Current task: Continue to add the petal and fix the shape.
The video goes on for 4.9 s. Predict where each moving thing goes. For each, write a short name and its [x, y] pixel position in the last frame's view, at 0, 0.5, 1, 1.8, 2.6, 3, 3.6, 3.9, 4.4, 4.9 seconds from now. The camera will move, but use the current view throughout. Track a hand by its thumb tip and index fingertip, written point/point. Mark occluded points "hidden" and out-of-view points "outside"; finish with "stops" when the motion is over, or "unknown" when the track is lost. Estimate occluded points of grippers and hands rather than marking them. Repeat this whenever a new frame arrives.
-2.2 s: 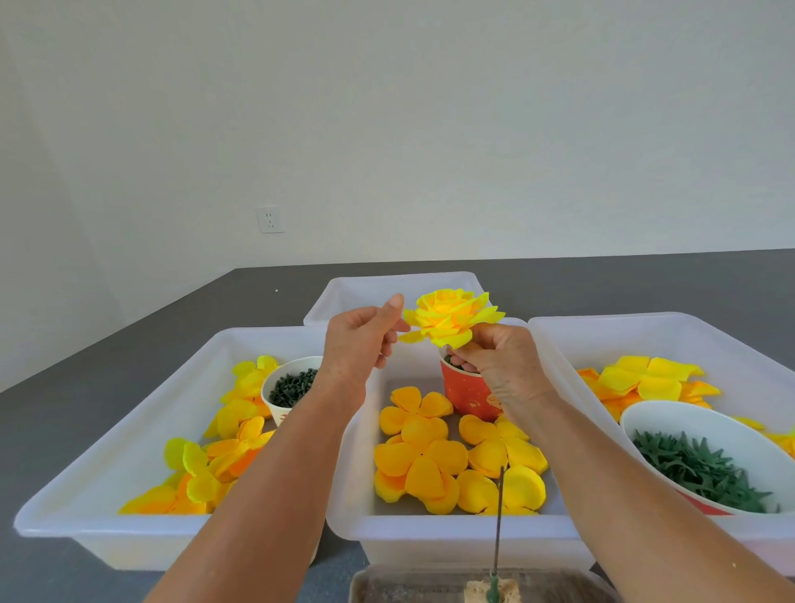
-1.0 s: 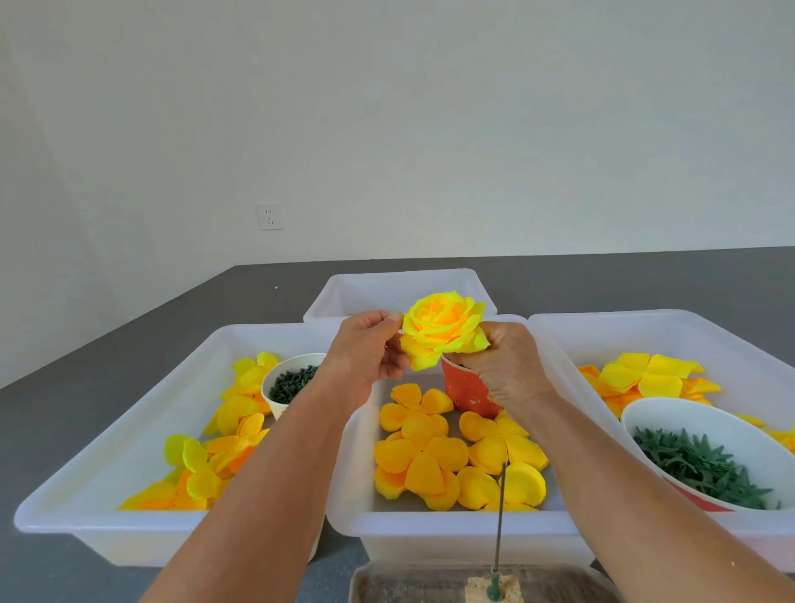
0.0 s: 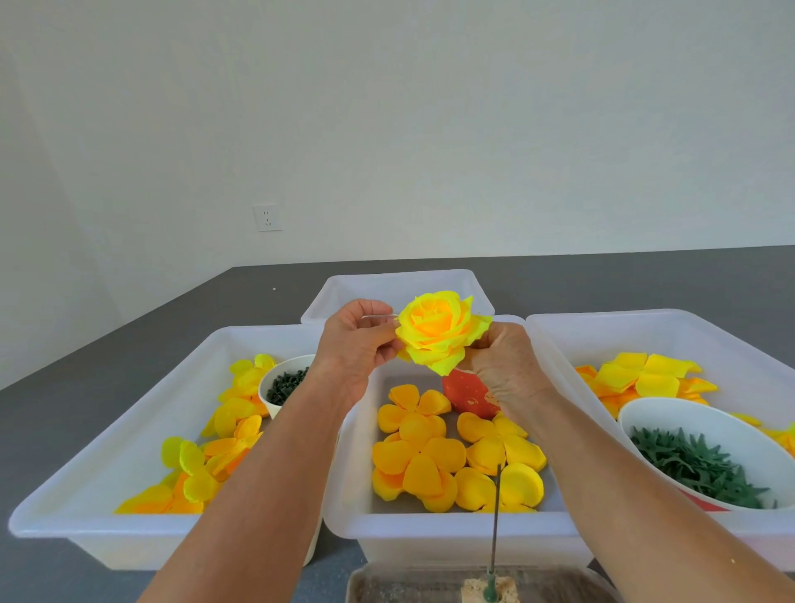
yellow artificial rose: [440, 329] [445, 326] [435, 328] [457, 317] [432, 324] [433, 337] [445, 321] [441, 324] [451, 312] [434, 330]
left hand: [397, 322]/[396, 315] [408, 311]/[402, 327] [395, 309]/[399, 321] [431, 321]/[423, 334] [394, 322]/[397, 321] [391, 310]/[401, 318] [408, 330]/[408, 339] [406, 320]/[405, 333] [384, 291]/[406, 312] [402, 329]/[405, 337]
right hand: [440, 344]/[441, 335] [442, 340]/[449, 333] [432, 352]/[432, 343] [451, 332]/[458, 335] [436, 341]/[432, 332] [434, 349]/[432, 345] [443, 336]/[442, 336] [441, 337]/[439, 333] [443, 333]/[447, 331] [430, 351]/[431, 346]

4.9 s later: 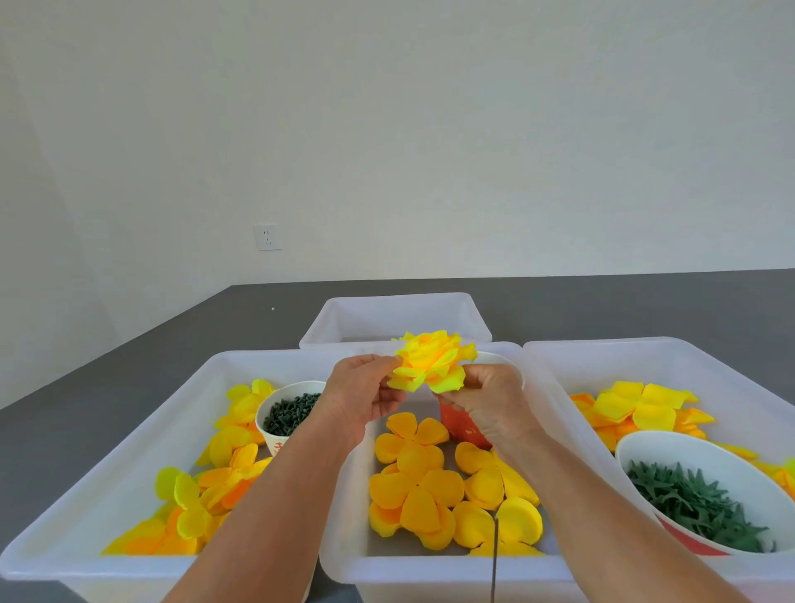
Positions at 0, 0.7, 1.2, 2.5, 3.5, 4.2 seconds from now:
yellow artificial rose: [432, 359] [423, 369] [443, 350] [434, 335] stops
small yellow-orange petal stack: hidden hidden hidden hidden [278, 519] [267, 505]
left hand: [400, 358]/[403, 367] [388, 359]/[396, 363] [404, 338]/[413, 344] [398, 349]/[409, 366] [267, 551]/[262, 508] [263, 497]/[258, 486]
right hand: [428, 381]/[429, 376] [437, 367]/[437, 373] [455, 362]/[456, 359] [459, 328]/[454, 335] [357, 389]/[358, 407] [342, 407]/[344, 423]

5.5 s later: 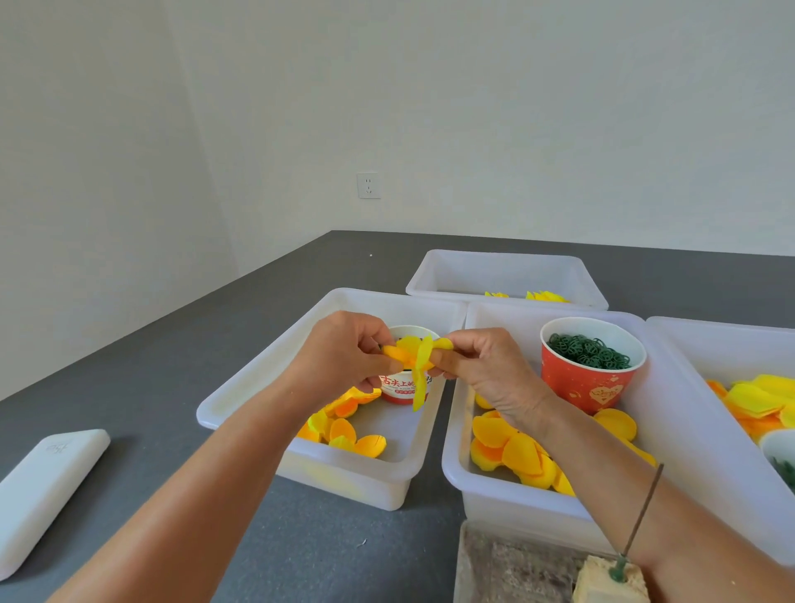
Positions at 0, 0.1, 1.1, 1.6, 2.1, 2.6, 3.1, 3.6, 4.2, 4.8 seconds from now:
small yellow five-lobed petal layer: [421, 357] [414, 356] [429, 342] [431, 350] [422, 354] [390, 391] [393, 402] stops
small yellow-orange petal stack: [401, 354] [393, 352] [359, 365] [391, 434] [391, 434] [391, 434] [391, 434] hidden hidden hidden
yellow four-lobed petal layer: [517, 436] [517, 436] [517, 436] [517, 436] [517, 436] [517, 436] [517, 436] [518, 442] [519, 403] [536, 392]
yellow four-lobed petal layer: hidden hidden hidden hidden hidden hidden hidden hidden [518, 405] [531, 394]
yellow-orange four-lobed petal layer: hidden hidden hidden hidden hidden hidden hidden hidden [516, 407] [529, 396]
left hand: [397, 366]/[394, 359] [384, 370]/[382, 363] [329, 371]/[332, 359] [365, 359]/[361, 375] [415, 348]/[426, 353] [380, 380]/[376, 374] [398, 347]/[393, 338] [496, 333]/[503, 340] [496, 338]/[500, 343] [537, 387]/[539, 373]
right hand: [424, 354]/[418, 354] [422, 353]/[412, 341] [442, 333]/[441, 345] [445, 339]/[448, 355] [439, 331]/[434, 355] [469, 314]/[463, 339] [532, 382]/[535, 378] [532, 451]/[529, 423] [531, 415]/[524, 389] [536, 378]/[543, 362]

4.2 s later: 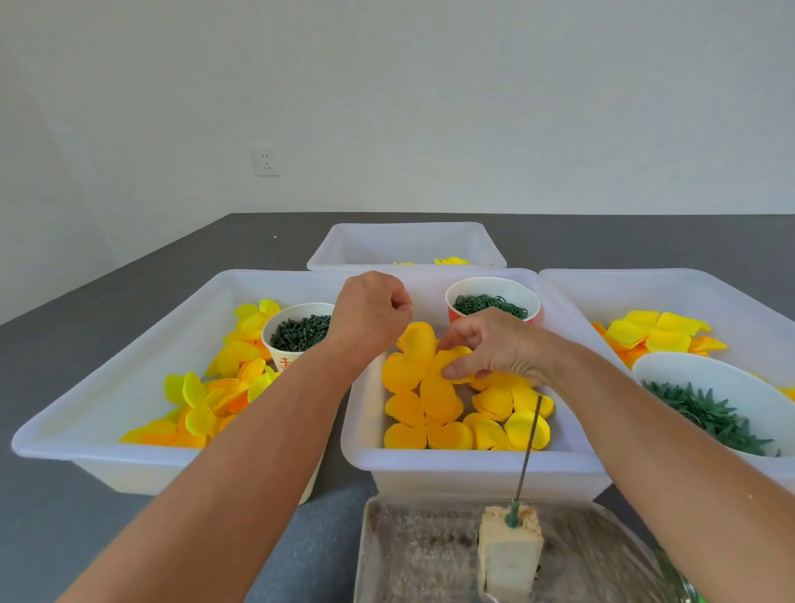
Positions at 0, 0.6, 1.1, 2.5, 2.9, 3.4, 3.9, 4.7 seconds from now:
yellow four-lobed petal layer: [426, 367] [442, 353] [455, 350] [455, 315] [447, 320] [459, 323] [477, 299] [470, 322]
yellow four-lobed petal layer: [426, 369] [437, 355] [441, 353] [436, 314] [441, 323] [439, 325] [416, 304] [403, 294]
yellow-orange four-lobed petal layer: [424, 372] [435, 358] [436, 355] [433, 314] [439, 325] [438, 327] [413, 307] [401, 298]
left hand: [398, 303]/[404, 309] [441, 347]/[442, 333] [445, 317]/[442, 318] [423, 292]/[419, 299] [426, 320]/[414, 314] [455, 314]/[442, 313] [414, 288]/[402, 302] [388, 274]/[392, 281]
right hand: [438, 377]/[431, 352] [440, 339]/[447, 322] [444, 317]/[446, 308] [461, 305]/[453, 279] [446, 308]/[455, 303] [437, 321]/[443, 289] [479, 287]/[479, 286] [462, 305]/[477, 303]

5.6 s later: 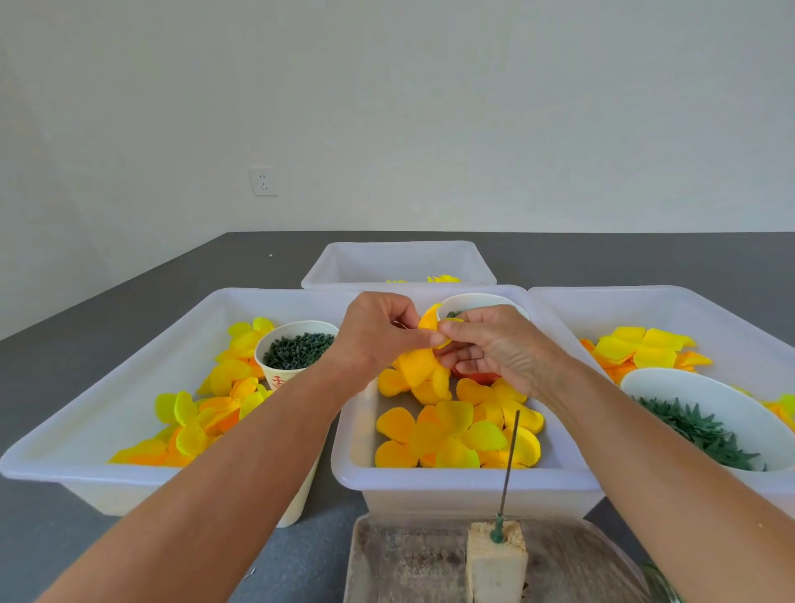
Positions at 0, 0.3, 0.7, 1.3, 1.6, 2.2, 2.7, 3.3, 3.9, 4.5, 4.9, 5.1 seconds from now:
yellow four-lobed petal layer: [429, 346] [431, 332] [438, 344] [471, 320] [468, 329] [456, 344] [431, 403] [477, 413] stops
yellow-orange four-lobed petal layer: [420, 351] [413, 326] [422, 325] [413, 322] [404, 321] [411, 357] [403, 378] stops
yellow pointed petal layer: [642, 346] [642, 346] [642, 346] [642, 346] [642, 346] [642, 346] [642, 346] [642, 346] [633, 343] [624, 341] [628, 323] [638, 299]
left hand: [440, 338]/[412, 337] [415, 305]/[390, 315] [421, 318]/[404, 322] [398, 314]/[391, 318] [391, 308]/[387, 296] [418, 339]/[423, 314] [405, 344]/[417, 324] [428, 342]/[441, 336] [516, 279]/[534, 282] [533, 310]/[550, 314] stops
right hand: [433, 328]/[432, 335] [447, 330]/[442, 318] [445, 327]/[445, 317] [469, 301]/[477, 323] [459, 314]/[465, 308] [443, 333]/[439, 331] [434, 404]/[441, 390] [453, 366]/[451, 367] [548, 312]/[543, 313] [625, 366]/[640, 345] [665, 332]/[652, 333] [671, 319]/[659, 322]

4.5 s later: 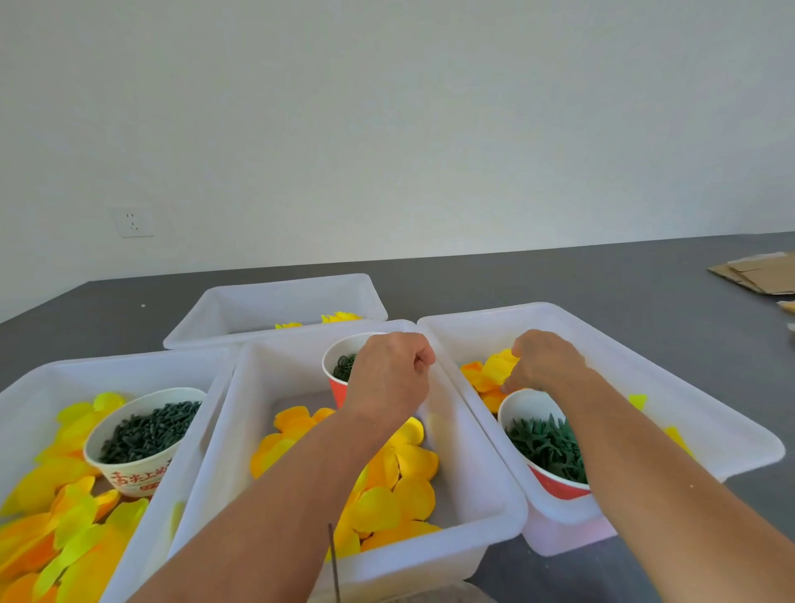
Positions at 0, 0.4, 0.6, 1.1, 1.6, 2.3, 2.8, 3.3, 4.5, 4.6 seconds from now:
yellow pointed petal layer: [503, 364] [504, 346] [509, 322] [429, 329] [407, 326] [414, 326] [423, 322] [434, 339] [440, 341] [444, 340]
left hand: [413, 348]/[431, 349] [408, 350]/[427, 352] [407, 346]/[427, 351] [413, 299]/[439, 332] [413, 330]/[421, 328] [432, 343]/[427, 328] [420, 344]/[420, 325] [408, 293]/[421, 320] [450, 347]/[438, 327] [460, 354]/[438, 329]
right hand: [508, 387]/[519, 363] [537, 350]/[527, 351] [540, 337]/[531, 341] [461, 333]/[450, 334] [431, 334]/[424, 315] [429, 330]/[429, 334] [443, 323]/[443, 320] [441, 333]/[455, 331] [457, 302]/[486, 338] [458, 305]/[488, 340]

